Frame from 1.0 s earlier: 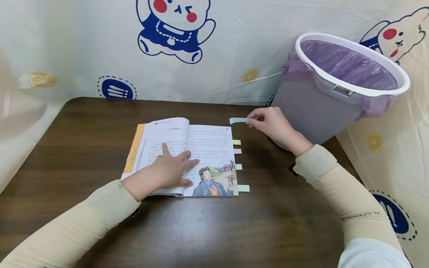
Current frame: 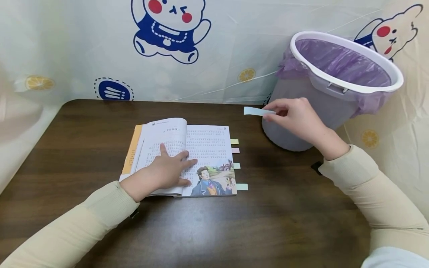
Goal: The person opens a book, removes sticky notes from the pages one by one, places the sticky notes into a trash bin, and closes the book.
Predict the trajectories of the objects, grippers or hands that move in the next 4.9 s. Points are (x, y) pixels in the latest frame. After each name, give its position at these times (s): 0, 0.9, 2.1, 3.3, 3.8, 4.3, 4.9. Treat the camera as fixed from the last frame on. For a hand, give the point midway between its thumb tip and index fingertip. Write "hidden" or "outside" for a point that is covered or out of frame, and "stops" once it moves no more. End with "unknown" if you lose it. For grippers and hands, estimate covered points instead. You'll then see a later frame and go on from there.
light blue sticky strip: (258, 112) (293, 84) (340, 56) (356, 59) hidden hidden hidden
right hand: (259, 115) (297, 86) (349, 60) (361, 64) (348, 72) (349, 72) (358, 62)

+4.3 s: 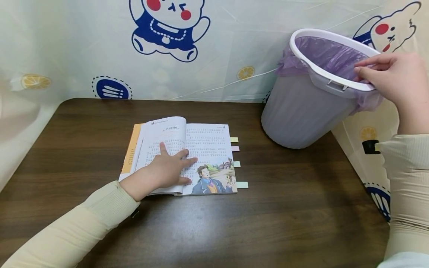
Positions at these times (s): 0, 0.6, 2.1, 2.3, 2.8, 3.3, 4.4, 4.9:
left hand: (188, 170) (188, 170) (187, 171) (187, 170) (187, 171) (187, 171) (183, 168) (173, 158)
right hand: (348, 70) (357, 60) (256, 93) (245, 107) (232, 126) (226, 137) (226, 139) (225, 133)

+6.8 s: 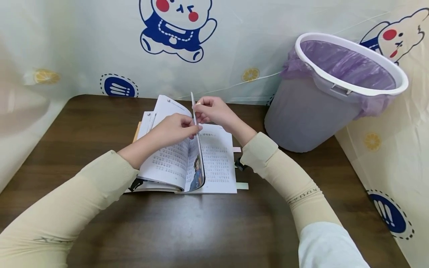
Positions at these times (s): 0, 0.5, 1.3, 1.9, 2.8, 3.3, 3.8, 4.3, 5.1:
yellow sticky strip: (196, 106) (202, 113) (226, 124) (229, 135) stops
left hand: (190, 132) (190, 132) (163, 125) (149, 134) (153, 145) (163, 153) (181, 166) (186, 172) unknown
right hand: (188, 110) (195, 111) (220, 123) (221, 138) (219, 148) (216, 151) (215, 157) (215, 162) (208, 168)

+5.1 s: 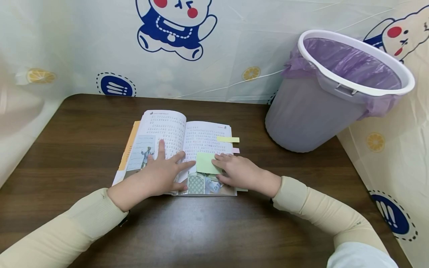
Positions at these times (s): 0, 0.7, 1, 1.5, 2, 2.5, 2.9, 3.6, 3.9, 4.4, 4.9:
green square sticky note: (210, 163) (210, 158) (211, 158) (215, 154) (218, 151) (211, 160) (211, 157) (216, 156) (221, 150) (230, 144) (237, 137)
right hand: (208, 169) (214, 168) (216, 167) (219, 162) (223, 161) (217, 170) (217, 166) (225, 160) (228, 157) (236, 152) (244, 144)

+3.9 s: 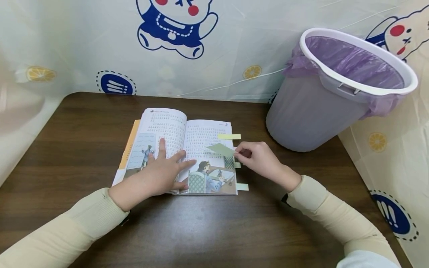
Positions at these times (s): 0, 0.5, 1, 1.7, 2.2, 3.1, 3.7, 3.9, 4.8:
green square sticky note: (221, 150) (230, 144) (237, 136) (252, 121) (270, 97) (305, 55) (343, 34) (356, 31) (368, 47)
right hand: (229, 156) (237, 152) (245, 143) (261, 127) (281, 107) (322, 64) (359, 47) (368, 44) (373, 61)

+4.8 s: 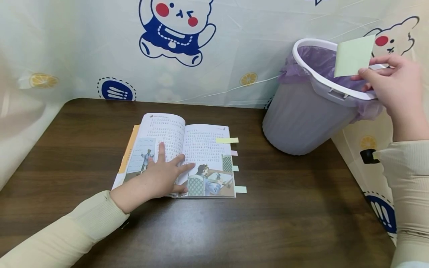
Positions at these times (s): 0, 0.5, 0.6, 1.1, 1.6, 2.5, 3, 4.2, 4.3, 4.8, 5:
right hand: (358, 69) (346, 77) (345, 78) (348, 74) (351, 65) (313, 63) (274, 80) (224, 130) (224, 130) (222, 136) (220, 140)

